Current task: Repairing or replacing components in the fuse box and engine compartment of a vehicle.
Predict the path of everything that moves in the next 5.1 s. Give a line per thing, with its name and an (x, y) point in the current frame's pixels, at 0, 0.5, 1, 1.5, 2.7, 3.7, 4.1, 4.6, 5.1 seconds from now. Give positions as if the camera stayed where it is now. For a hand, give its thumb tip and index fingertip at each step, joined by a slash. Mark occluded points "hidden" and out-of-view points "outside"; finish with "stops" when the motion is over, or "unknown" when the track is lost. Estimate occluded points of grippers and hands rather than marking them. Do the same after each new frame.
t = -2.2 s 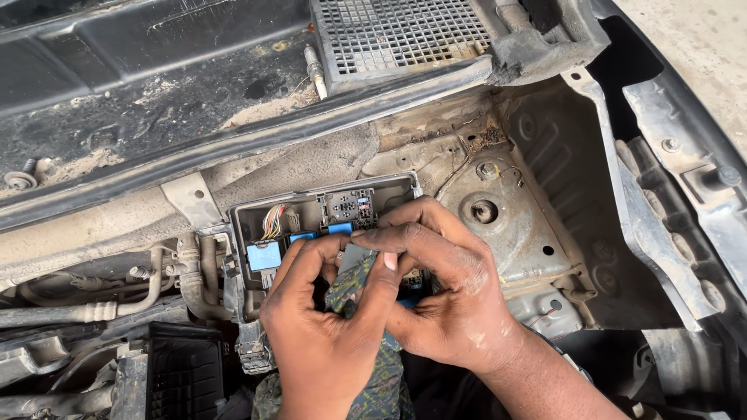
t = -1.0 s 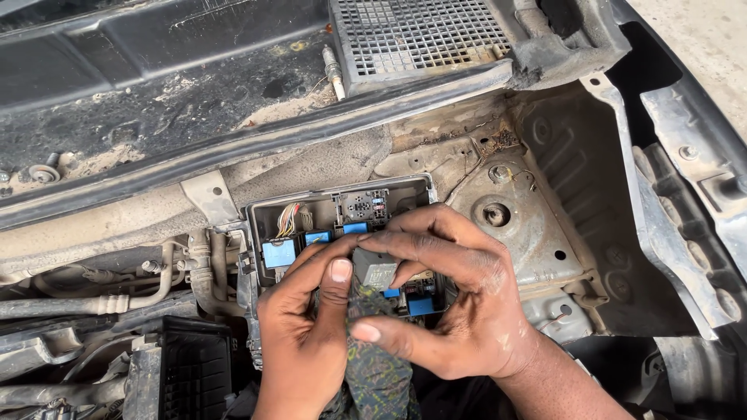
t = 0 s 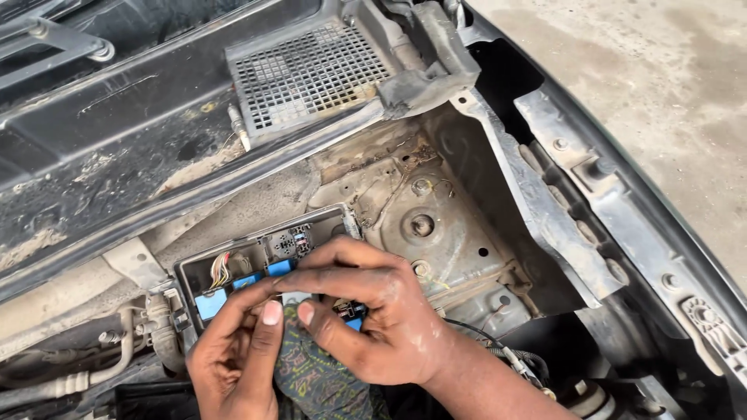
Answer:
gray relay: (294, 300) (323, 256) hidden hidden hidden (330, 308) (320, 297) (279, 289) (253, 258)
green patterned rag: (321, 373) (345, 355) (334, 370) (305, 358) (328, 368) outside stops
left hand: (273, 306)/(275, 281) (305, 322)/(306, 306) (287, 312)/(284, 292) (278, 318)/(292, 309) (300, 326)/(290, 308) (126, 410)/(122, 408) outside/(193, 409) outside/(201, 392) outside/(197, 403)
right hand: (307, 309)/(282, 281) (332, 270)/(308, 246) (305, 297)/(292, 269) (306, 336)/(304, 300) (336, 327)/(314, 302) (347, 308)/(326, 278) (336, 302)/(325, 272) (280, 306)/(281, 258) (268, 273)/(245, 236)

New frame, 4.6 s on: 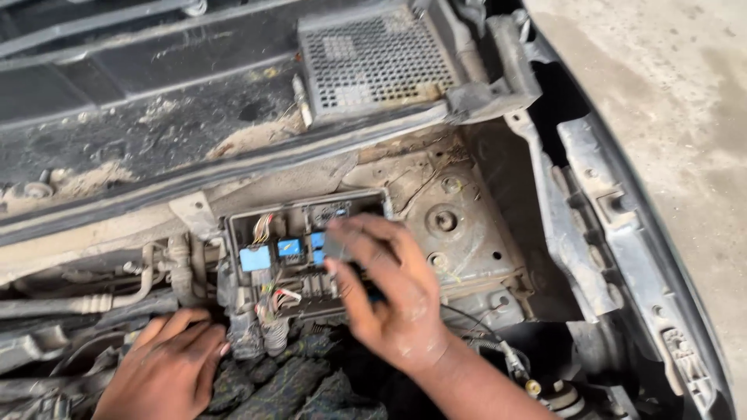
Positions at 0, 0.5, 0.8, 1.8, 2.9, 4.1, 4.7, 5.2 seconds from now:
gray relay: (337, 246) (314, 216) (307, 217) (318, 217) stops
right hand: (333, 261)/(346, 220) (323, 231)/(311, 196) (322, 237)/(301, 201) (332, 230)/(316, 196) (308, 237)/(311, 199) (308, 234)/(308, 198) (308, 234)/(311, 203) (306, 233)/(310, 204)

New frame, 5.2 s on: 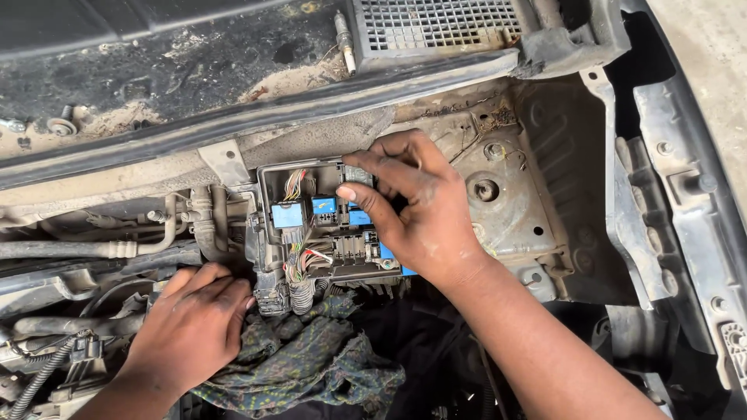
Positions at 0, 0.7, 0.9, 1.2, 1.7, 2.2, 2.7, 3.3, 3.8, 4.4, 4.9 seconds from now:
gray relay: (357, 175) (359, 182) (360, 185) (352, 184) (359, 176) (344, 172) (336, 163) (339, 173) (336, 166) stops
left hand: (241, 306)/(246, 291) (236, 313)/(242, 295) (236, 309)/(243, 294) (238, 306)/(244, 291) (240, 304)/(243, 288) (232, 296)/(232, 284) (238, 305)/(246, 262) (235, 302)/(240, 252) (234, 291)/(238, 248) (235, 289)/(239, 243) (238, 288)/(242, 241)
right hand: (343, 192)/(349, 159) (341, 188)/(364, 157) (342, 187)/(365, 157) (337, 184)/(359, 153) (342, 182)/(366, 155) (343, 180)/(371, 157) (342, 178)/(373, 154) (344, 175)/(367, 153) (347, 168)/(371, 146) (348, 170)/(373, 143) (353, 166)/(378, 144)

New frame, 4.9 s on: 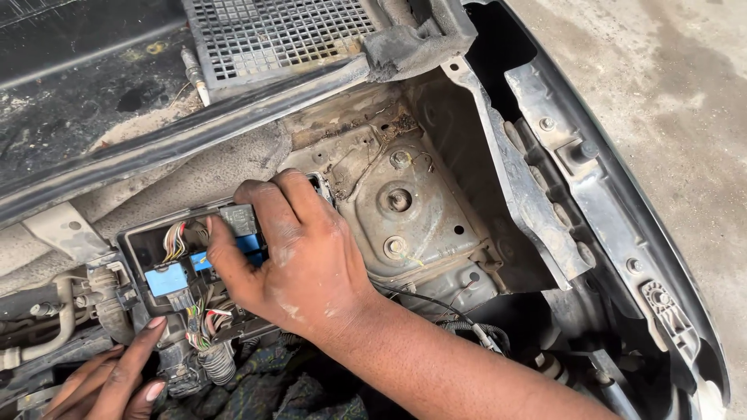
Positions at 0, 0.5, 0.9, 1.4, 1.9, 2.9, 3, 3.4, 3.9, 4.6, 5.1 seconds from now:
gray relay: (238, 219) (238, 223) (242, 223) (238, 223) (238, 223) (238, 223) (238, 223) (238, 223) (235, 225) (234, 223) (243, 234)
left hand: (161, 377)/(156, 323) (168, 384)/(160, 325) (171, 384)/(166, 325) (163, 393)/(163, 331) (154, 404)/(149, 337) (120, 415)/(128, 335) (131, 410)/(139, 334) (145, 406)/(148, 337) (142, 400)/(149, 332) (146, 398)/(152, 332) (151, 404)/(157, 325)
right hand: (217, 229)/(240, 200) (216, 232)/(234, 204) (214, 235)/(230, 206) (197, 264)/(243, 170) (447, 204)/(386, 105) unknown

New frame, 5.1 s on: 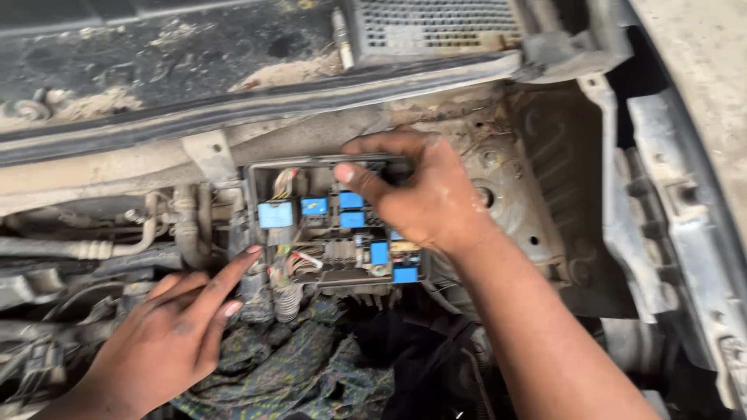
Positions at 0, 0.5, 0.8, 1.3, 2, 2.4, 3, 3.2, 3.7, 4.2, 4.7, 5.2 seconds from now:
green patterned rag: (292, 364) (292, 364) (292, 364) (235, 389) outside outside stops
black cloth: (420, 356) (420, 356) (420, 356) (420, 356) (397, 359) (379, 379) (321, 371) (315, 375) (302, 394) (334, 388) (330, 384) (289, 403)
left hand: (234, 309)/(256, 242) (220, 314)/(253, 239) (230, 355)/(219, 228) (244, 372)/(227, 289) (240, 359)/(223, 311) (244, 329)/(224, 306) stops
right hand: (338, 174)/(348, 153) (339, 177)/(349, 151) (342, 177)/(361, 147) (264, 363)/(290, 340) (368, 351)/(403, 349) (335, 411)/(376, 362) (290, 377)/(302, 365) (277, 382)/(312, 336) (281, 413)/(306, 344) (390, 336)/(404, 343) (334, 410)/(403, 339) (304, 406)/(301, 356)

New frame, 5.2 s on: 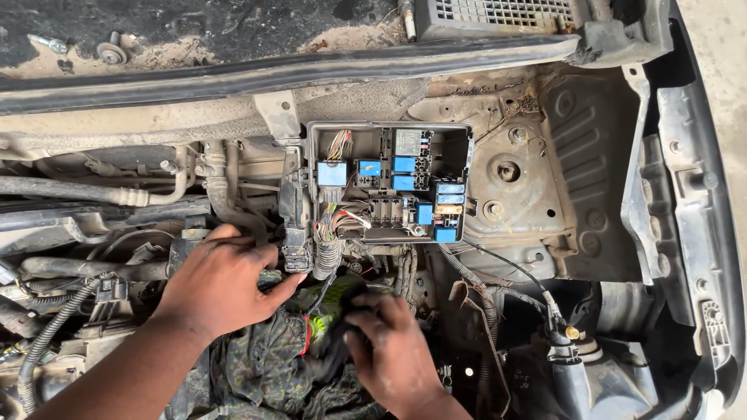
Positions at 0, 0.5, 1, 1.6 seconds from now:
black cloth: (348, 341) (338, 338) (365, 334) (373, 339)
left hand: (295, 280)/(270, 263) (302, 287)/(271, 261) (296, 348)/(250, 282) (368, 318)/(275, 271)
right hand: (346, 350)/(345, 307) (301, 372)/(319, 307) (382, 319)/(396, 306) (374, 348)/(423, 297)

